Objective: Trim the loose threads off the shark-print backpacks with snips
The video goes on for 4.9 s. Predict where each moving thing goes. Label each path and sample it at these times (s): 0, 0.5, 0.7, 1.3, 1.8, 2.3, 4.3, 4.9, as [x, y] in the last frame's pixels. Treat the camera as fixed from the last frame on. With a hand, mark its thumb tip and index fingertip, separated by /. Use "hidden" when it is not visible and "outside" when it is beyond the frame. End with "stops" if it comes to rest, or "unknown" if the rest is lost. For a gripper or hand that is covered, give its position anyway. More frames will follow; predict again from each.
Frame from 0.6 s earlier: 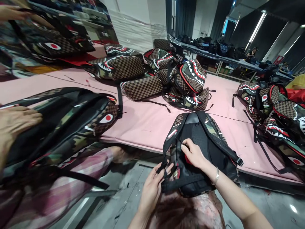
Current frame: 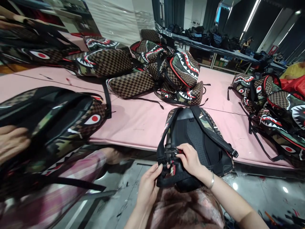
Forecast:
black thread snips with red ribbon: [175, 151] [173, 156] [173, 156] [172, 159] [171, 160] [174, 157] [190, 157] [194, 172]
right hand: [178, 154]/[176, 150] [179, 157]/[175, 155] [178, 157]/[175, 155] [177, 160]/[173, 157] [174, 162]/[171, 160] [179, 158]/[175, 156] [188, 159]/[187, 156] [194, 175]/[191, 175]

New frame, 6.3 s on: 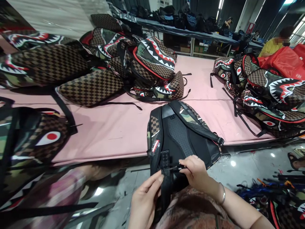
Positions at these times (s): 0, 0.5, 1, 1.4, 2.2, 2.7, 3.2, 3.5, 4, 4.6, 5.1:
shark-print backpack with black padded back: [180, 142] [180, 144] [178, 144] [175, 150] [172, 152] [173, 152] [172, 153] [172, 152] [173, 150] stops
black thread snips with red ribbon: [179, 167] [184, 176] [221, 138] [207, 150] [200, 150] [202, 149] [200, 150] [203, 149] [205, 148] [204, 143] [198, 167]
left hand: [164, 177]/[163, 171] [149, 189]/[149, 188] [188, 169]/[188, 172] [192, 161]/[186, 150] [185, 154]/[186, 159] [181, 152]/[185, 158] [181, 151]/[185, 156] [185, 151]/[186, 154] [190, 156]/[189, 159] [180, 150]/[185, 157] [193, 144]/[190, 150]
right hand: [181, 169]/[178, 165] [184, 181]/[180, 176] [219, 143]/[218, 140] [194, 162]/[195, 156] [204, 152]/[201, 148] [203, 149]/[202, 148] [201, 148]/[200, 149] [205, 151]/[202, 146] [202, 156]/[201, 148] [203, 151]/[200, 142] [200, 160]/[199, 160]

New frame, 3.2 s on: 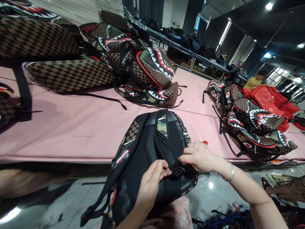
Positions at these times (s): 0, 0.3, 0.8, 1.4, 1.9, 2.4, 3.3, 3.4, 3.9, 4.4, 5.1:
shark-print backpack with black padded back: [153, 162] [154, 161] [155, 159] [156, 159] [155, 159] [155, 160] [155, 160] [155, 160] [159, 161] [158, 159] [162, 158]
black thread snips with red ribbon: [183, 163] [186, 162] [188, 162] [188, 156] [177, 183] [191, 159] [190, 159] [194, 167] [196, 170] [193, 178] [189, 178]
left hand: [164, 161]/[166, 168] [167, 162]/[167, 166] [171, 169]/[169, 172] [163, 160]/[166, 169] [177, 155]/[172, 162] [170, 157]/[171, 157] [172, 158]/[171, 159] [170, 158]/[170, 158] [187, 197]/[199, 197] unknown
right hand: [184, 160]/[183, 162] [188, 164]/[186, 159] [184, 169]/[184, 161] [186, 163]/[185, 155] [180, 175]/[179, 176] [192, 161]/[190, 156] [192, 162]/[190, 159] [192, 173]/[192, 167] [190, 175]/[193, 185] [195, 183]/[194, 185] [187, 184]/[187, 180]

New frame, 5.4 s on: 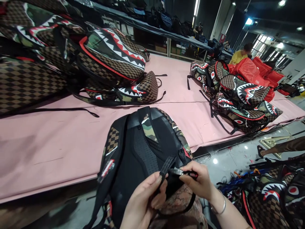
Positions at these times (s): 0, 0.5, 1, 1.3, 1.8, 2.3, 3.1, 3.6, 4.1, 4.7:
shark-print backpack with black padded back: [144, 162] [145, 162] [146, 162] [148, 162] [150, 160] [153, 158] [160, 156] [152, 157] [148, 157] [148, 158]
black thread snips with red ribbon: [182, 172] [179, 157] [179, 172] [179, 173] [184, 171] [186, 172] [198, 156] [186, 156] [188, 157] [183, 163]
left hand: [165, 178]/[166, 182] [166, 184]/[166, 179] [164, 183]/[164, 176] [165, 185]/[166, 178] [166, 183]/[166, 177] [170, 181]/[170, 178] [155, 185]/[162, 203] [173, 154]/[170, 162] [171, 156]/[168, 165] [177, 163]/[174, 166]
right hand: [180, 177]/[181, 173] [171, 162]/[176, 163] [181, 179]/[179, 170] [181, 180]/[179, 175] [185, 178]/[184, 172] [187, 180]/[185, 172] [200, 157]/[195, 159] [185, 160]/[183, 157] [182, 160]/[185, 163] [183, 163]/[184, 166]

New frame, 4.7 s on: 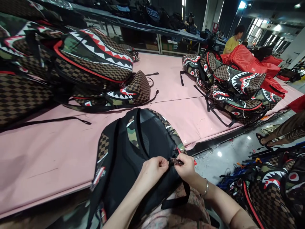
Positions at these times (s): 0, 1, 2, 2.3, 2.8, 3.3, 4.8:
shark-print backpack with black padded back: [137, 162] [135, 162] [136, 163] [136, 163] [136, 163] [135, 163] [133, 170]
black thread snips with red ribbon: [176, 162] [180, 153] [176, 157] [177, 156] [179, 154] [177, 152] [103, 190]
left hand: [169, 163]/[166, 167] [167, 161]/[166, 160] [167, 161]/[168, 160] [164, 158]/[167, 159] [155, 154]/[168, 158] [171, 158]/[168, 162] outside/[55, 223]
right hand: [177, 162]/[178, 166] [177, 159]/[177, 155] [178, 160]/[177, 157] [180, 158]/[179, 156] [182, 158]/[181, 155] [173, 159]/[173, 151] [94, 202]/[83, 203]

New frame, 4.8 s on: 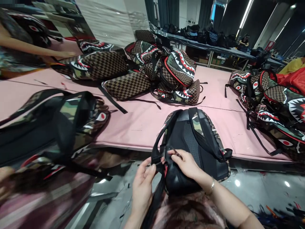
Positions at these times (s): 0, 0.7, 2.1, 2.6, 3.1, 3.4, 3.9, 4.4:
black thread snips with red ribbon: [176, 153] [165, 177] [169, 165] [174, 168] [178, 162] [171, 165] [170, 165] [170, 161]
left hand: [156, 166]/[153, 159] [152, 167]/[145, 166] [158, 170]/[158, 168] [159, 171]/[163, 171] [159, 169]/[162, 169] [157, 171]/[157, 172] [156, 170]/[158, 167] [161, 169]/[159, 167]
right hand: [172, 158]/[167, 155] [164, 176]/[158, 177] [165, 169]/[166, 165] [173, 171]/[172, 174] [175, 161]/[173, 167] [166, 169]/[164, 166] [167, 169]/[166, 166] [165, 162]/[166, 166]

